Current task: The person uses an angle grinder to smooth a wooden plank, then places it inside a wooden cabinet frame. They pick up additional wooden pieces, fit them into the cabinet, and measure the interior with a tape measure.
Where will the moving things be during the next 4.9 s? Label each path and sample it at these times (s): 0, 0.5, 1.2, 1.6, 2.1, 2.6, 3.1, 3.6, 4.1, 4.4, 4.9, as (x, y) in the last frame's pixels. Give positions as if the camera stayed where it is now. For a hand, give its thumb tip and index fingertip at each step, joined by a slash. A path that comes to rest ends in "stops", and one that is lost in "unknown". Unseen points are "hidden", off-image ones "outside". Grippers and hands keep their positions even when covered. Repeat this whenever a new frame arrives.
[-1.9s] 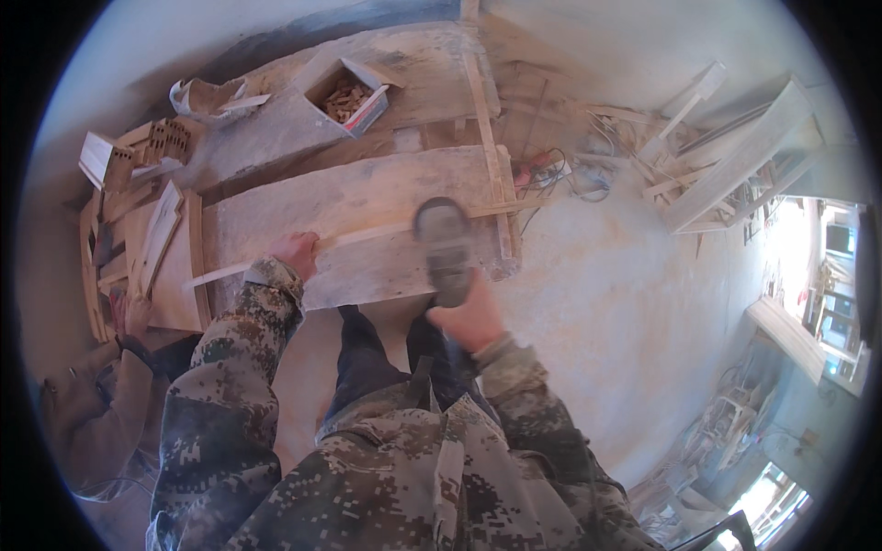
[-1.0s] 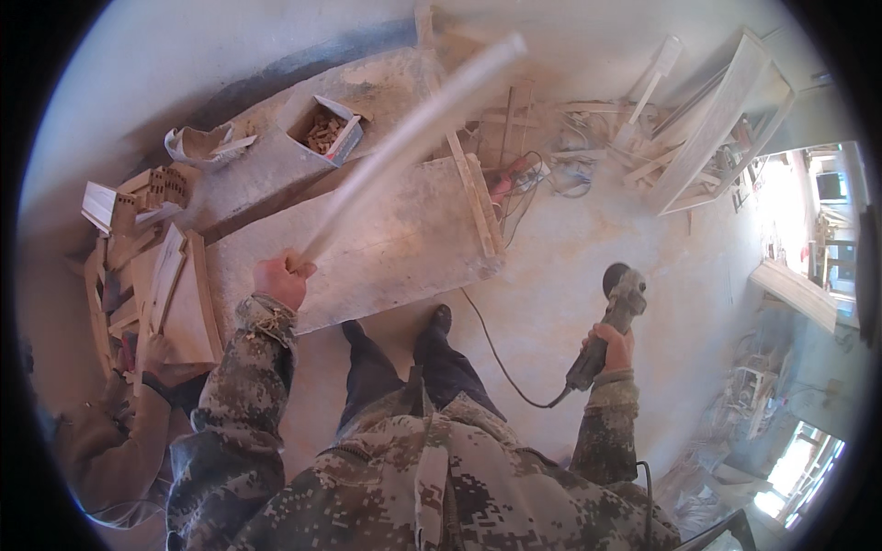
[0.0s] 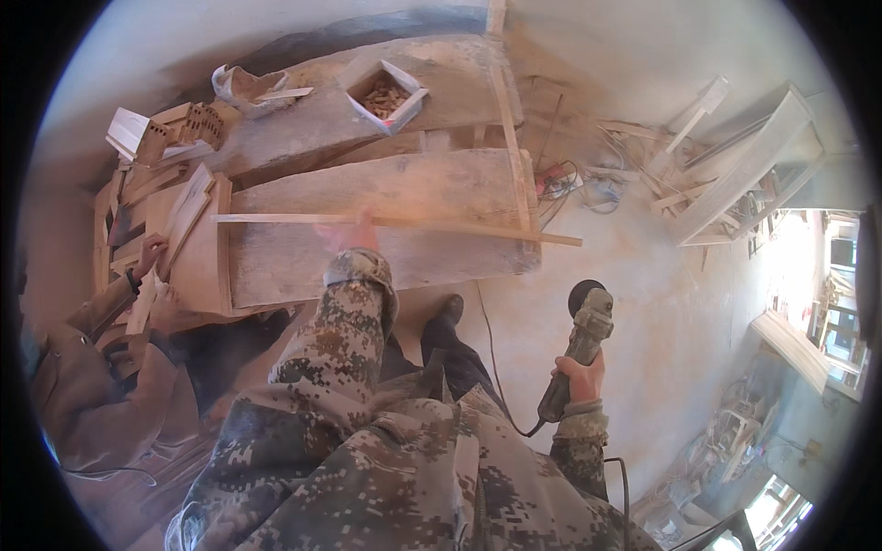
angle grinder with black disc and green label: (580, 347) (480, 317) (380, 238) (513, 274) (613, 300) (619, 281) (607, 336) (461, 244) (388, 230) (417, 235) (469, 239)
long wooden plank: (393, 225) (397, 224) (402, 228) (412, 231) (415, 231) (405, 233) (424, 224) (398, 230) (398, 230) (398, 230) (366, 246)
left hand: (360, 209)/(333, 217) (309, 224)/(300, 221) (309, 226)/(304, 222) (305, 226)/(301, 220) (299, 224)/(293, 217) (295, 225)/(289, 216) (314, 226)/(310, 213) (441, 274)/(448, 278) (433, 222)/(446, 235) (401, 243)/(398, 222) (333, 265)/(346, 230)
right hand: (562, 357)/(575, 342) (478, 348)/(499, 327) (404, 305)/(441, 271) (497, 315)/(522, 292) (585, 313)/(599, 300) (575, 310)/(589, 294) (593, 349)/(599, 341) (488, 275)/(484, 265) (426, 256)/(418, 242) (457, 263)/(444, 244) (494, 275)/(489, 252)

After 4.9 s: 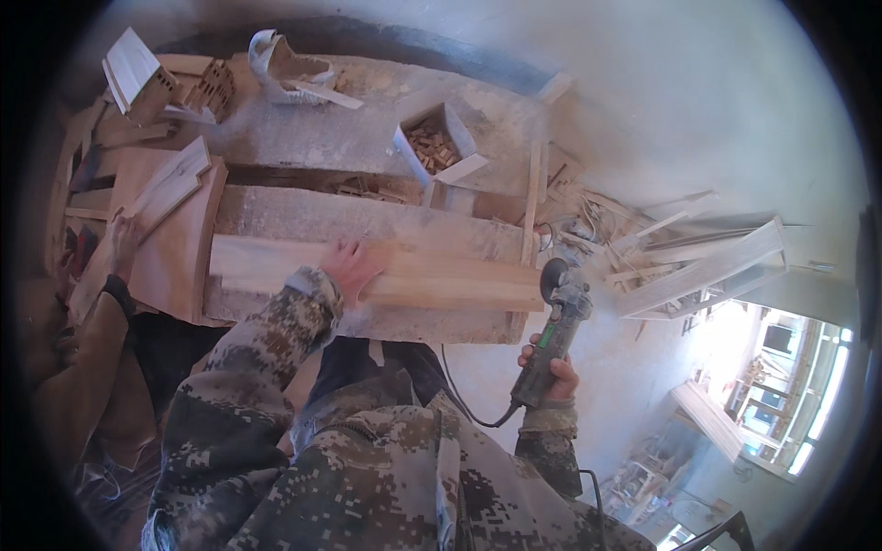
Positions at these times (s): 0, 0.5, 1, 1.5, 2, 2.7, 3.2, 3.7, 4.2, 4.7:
angle grinder with black disc and green label: (553, 336) (567, 274) (514, 219) (520, 206) (450, 389) hidden hidden hidden hidden hidden
long wooden plank: (386, 275) (386, 326) (345, 345) (333, 366) (344, 353) (315, 358) (226, 429) outside outside outside
left hand: (357, 298)/(382, 263) (358, 406)/(332, 350) (375, 457)/(351, 419) (370, 465)/(352, 424) (353, 462)/(367, 422) (351, 446)/(349, 443) (378, 429)/(376, 433) (413, 549)/(405, 542) outside outside
right hand: (556, 365)/(543, 334) (557, 281)/(564, 254) (504, 238)/(527, 205) (514, 221)/(538, 202) (355, 370)/(338, 361) (261, 318)/(263, 321) (289, 463)/(282, 465) (406, 524)/(402, 531) (421, 520)/(417, 522) outside

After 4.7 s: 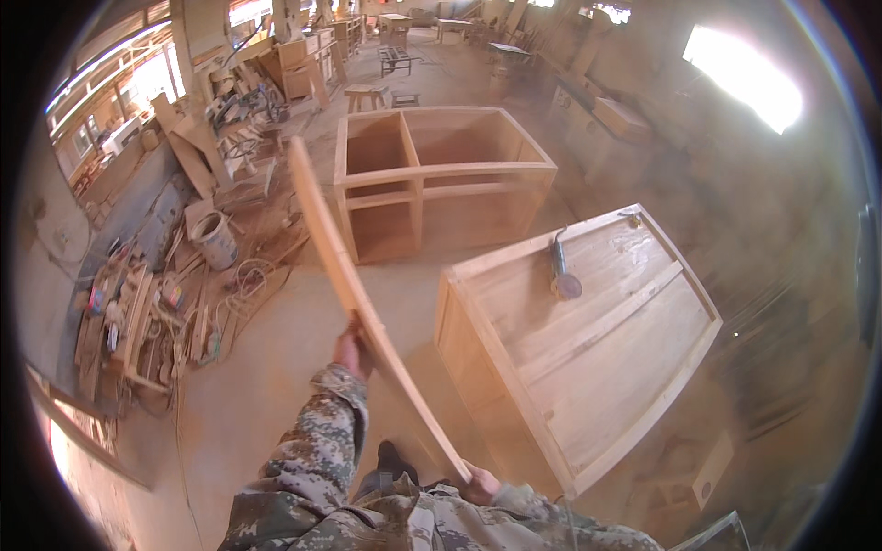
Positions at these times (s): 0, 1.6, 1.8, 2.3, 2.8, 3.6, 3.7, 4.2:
long wooden plank: (369, 324) (459, 214) (460, 203) (451, 184) (459, 161) (469, 157) stops
left hand: (347, 312)/(369, 319) (455, 178)/(447, 179) (453, 173)/(446, 174) (458, 183)/(442, 194) (461, 160)/(460, 164) (469, 156)/(465, 161) stops
right hand: (452, 487)/(447, 459) (457, 257)/(457, 260) (466, 245)/(467, 247) (467, 216)/(471, 218) (480, 201)/(484, 203) (474, 186)/(478, 196) (471, 189)/(474, 199) (471, 182)/(475, 189)

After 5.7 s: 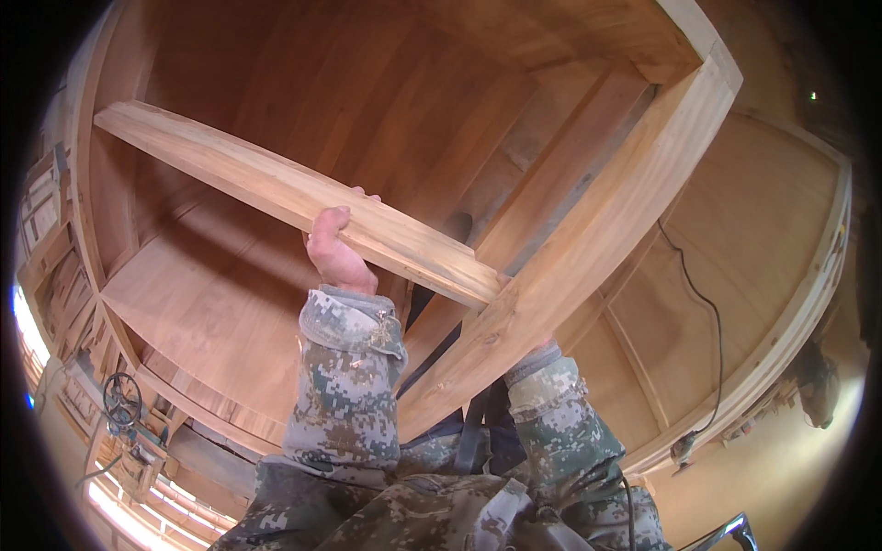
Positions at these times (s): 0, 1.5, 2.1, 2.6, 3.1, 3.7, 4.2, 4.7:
long wooden plank: (310, 202) (277, 180) (254, 163) (262, 153) (262, 134) (272, 122) (268, 88) (268, 88)
left hand: (337, 210)/(347, 188) (262, 159)/(256, 151) (300, 172)/(291, 160) (308, 158)/(301, 151) (405, 200)/(418, 190) (457, 206)/(479, 213) (447, 260)/(421, 229) (446, 374)/(410, 353)
right hand: (529, 283)/(504, 276) (461, 325)/(475, 291) (461, 309)/(478, 268) (481, 311)/(494, 273) (519, 350)/(525, 325) (539, 345)/(542, 323) (644, 315)/(648, 282) (717, 299)/(716, 267)

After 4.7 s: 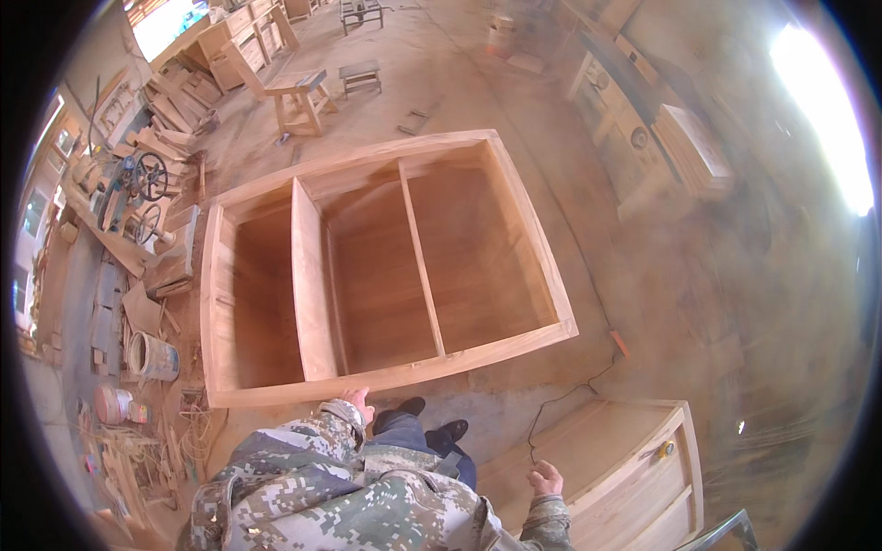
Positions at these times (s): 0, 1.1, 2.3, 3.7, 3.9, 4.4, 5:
left hand: (373, 408)/(364, 388) (344, 419)/(339, 404) (547, 366)/(551, 361) (476, 432)/(490, 423) (479, 418)/(491, 407) (483, 368)/(482, 349) (575, 401)/(570, 376)
right hand: (531, 472)/(538, 462) (474, 511)/(484, 501) (501, 502)/(519, 508) (364, 498)/(367, 502) (423, 522)/(427, 521) (551, 533)/(541, 528) (602, 512)/(587, 511)

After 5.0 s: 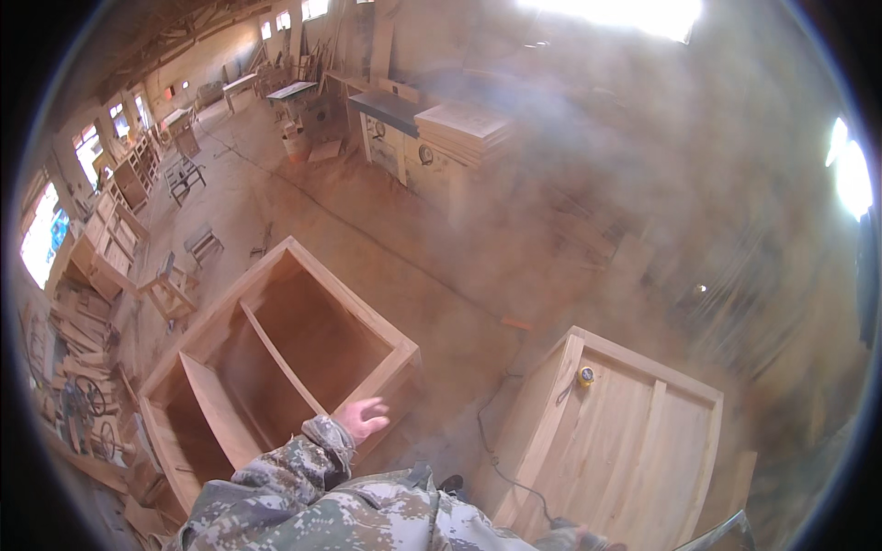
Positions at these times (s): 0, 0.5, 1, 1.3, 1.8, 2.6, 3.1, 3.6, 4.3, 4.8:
left hand: (385, 424)/(380, 402) (504, 532)/(535, 544) (440, 343)/(472, 370) (431, 211)/(459, 223) (457, 102)/(470, 101) (356, 77)/(358, 74) (319, 86)/(320, 83) (304, 117)/(304, 120) (288, 128)/(287, 134) (293, 131)/(290, 139)
right hand: (584, 496)/(570, 503) (591, 505)/(575, 512) (626, 458)/(624, 467) (654, 394)/(660, 399) (521, 254)/(524, 245) (448, 219)/(448, 220) (376, 161)/(376, 162) (361, 148)/(360, 150) (307, 119)/(308, 123) (298, 128)/(301, 132)

